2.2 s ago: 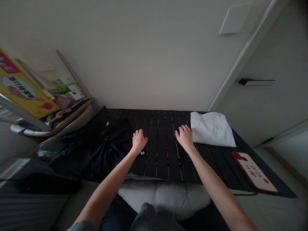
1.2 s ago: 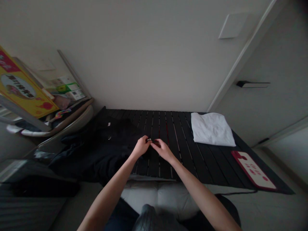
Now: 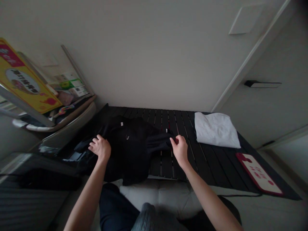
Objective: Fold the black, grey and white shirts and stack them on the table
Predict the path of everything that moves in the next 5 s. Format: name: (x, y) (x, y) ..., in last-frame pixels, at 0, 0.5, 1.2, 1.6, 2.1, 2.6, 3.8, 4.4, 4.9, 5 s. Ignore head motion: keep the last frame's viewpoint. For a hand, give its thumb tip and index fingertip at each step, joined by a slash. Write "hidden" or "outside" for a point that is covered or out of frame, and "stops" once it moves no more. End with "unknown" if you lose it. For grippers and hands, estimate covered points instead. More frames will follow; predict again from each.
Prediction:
black T-shirt with white sleeve tag: (129, 149) (132, 149) (135, 149) (133, 145) (141, 149) (148, 150) hidden (159, 161) (156, 164) (157, 162)
black shirt with white chest logo: hidden hidden hidden (105, 155) (108, 149) (119, 149) (103, 157) (101, 142) stops
left hand: (106, 140)/(100, 137) (115, 131)/(112, 131) (120, 133)/(122, 133) (151, 151)/(154, 151) (128, 143)/(128, 137) (125, 143)/(115, 138) (86, 130)/(82, 124) (135, 125)/(136, 122) (160, 138)/(156, 138) (151, 135)/(148, 136)
right hand: (172, 138)/(174, 143) (167, 142)/(169, 150) (165, 142)/(167, 149) (158, 141)/(159, 142) (156, 143)/(160, 148) (178, 143)/(177, 145) unknown

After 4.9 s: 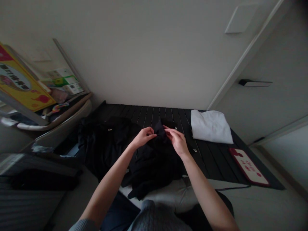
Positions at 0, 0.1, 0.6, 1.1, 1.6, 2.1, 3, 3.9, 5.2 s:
black T-shirt with white sleeve tag: (154, 160) (154, 159) (149, 154) (156, 140) (160, 142) (159, 143) (161, 141) (162, 139) (160, 144)
left hand: (157, 135)/(154, 135) (149, 133)/(146, 134) (130, 139)/(129, 141) (117, 113)/(116, 110) (130, 113)/(127, 106) (138, 120)/(137, 117) (137, 113)/(138, 110) (153, 144)/(163, 139) (117, 159)/(123, 158)
right hand: (172, 130)/(168, 132) (177, 131)/(173, 131) (177, 142)/(179, 142) (205, 126)/(204, 124) (196, 121)/(197, 119) (172, 119)/(172, 116) unknown

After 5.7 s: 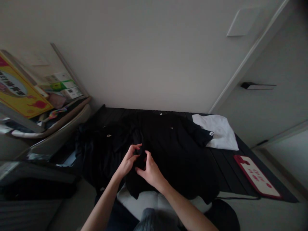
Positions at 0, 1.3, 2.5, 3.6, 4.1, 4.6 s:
black T-shirt with white sleeve tag: (168, 154) (159, 153) (170, 149) (164, 153) stops
right hand: (139, 167)/(143, 152) (119, 193)/(124, 176) (155, 155)/(157, 158) (159, 112)/(159, 108) (159, 125)/(163, 121) (166, 129)/(169, 125)

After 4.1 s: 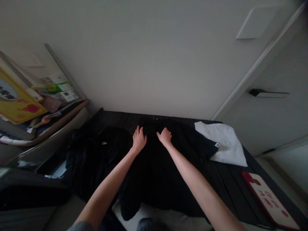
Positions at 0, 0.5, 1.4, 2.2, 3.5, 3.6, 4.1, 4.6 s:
black T-shirt with white sleeve tag: (164, 167) (165, 168) (170, 176) (173, 173) (172, 172) (171, 172) (162, 169) (159, 169)
left hand: (145, 136)/(143, 128) (142, 187)/(140, 183) (141, 214)/(144, 207) (153, 185)/(154, 171) (180, 193)/(185, 183) (183, 188)/(187, 178) (175, 183)/(179, 172) (178, 194)/(183, 185)
right hand: (159, 132)/(164, 128) (167, 138)/(169, 134) unknown

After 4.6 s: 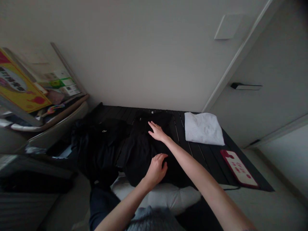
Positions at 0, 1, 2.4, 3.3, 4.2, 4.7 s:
black T-shirt with white sleeve tag: (150, 148) (154, 150) (150, 149) (147, 157) (146, 160) (149, 159)
left hand: (164, 163)/(169, 157) (160, 172)/(164, 165) (130, 181)/(130, 176) (133, 191)/(132, 188) (126, 186)/(118, 164) (120, 170)/(122, 166)
right hand: (149, 132)/(148, 123) (183, 165)/(184, 162) (168, 193)/(165, 188) (162, 199)/(157, 191) (168, 194)/(160, 186) (183, 179)/(167, 170)

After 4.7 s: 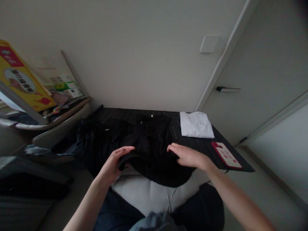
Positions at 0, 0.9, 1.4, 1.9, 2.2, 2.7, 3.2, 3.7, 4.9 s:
black T-shirt with white sleeve tag: (152, 148) (152, 138) (153, 138) (153, 127) (153, 129) (153, 129) (153, 128) (152, 129) (196, 127)
left hand: (130, 151)/(132, 148) (134, 136)/(135, 134) (130, 132)/(131, 129) (136, 112)/(137, 110) (138, 110)/(136, 109) (143, 119)/(144, 116) (136, 124)/(134, 123) (140, 127)/(135, 122) (180, 131)/(175, 119)
right hand: (181, 159)/(168, 154) (166, 155)/(164, 136) (170, 129)/(169, 130) (170, 108)/(170, 110) (166, 111)/(168, 111) (165, 118)/(168, 116) (167, 122)/(173, 124) (166, 124)/(168, 124) (198, 118)/(201, 113)

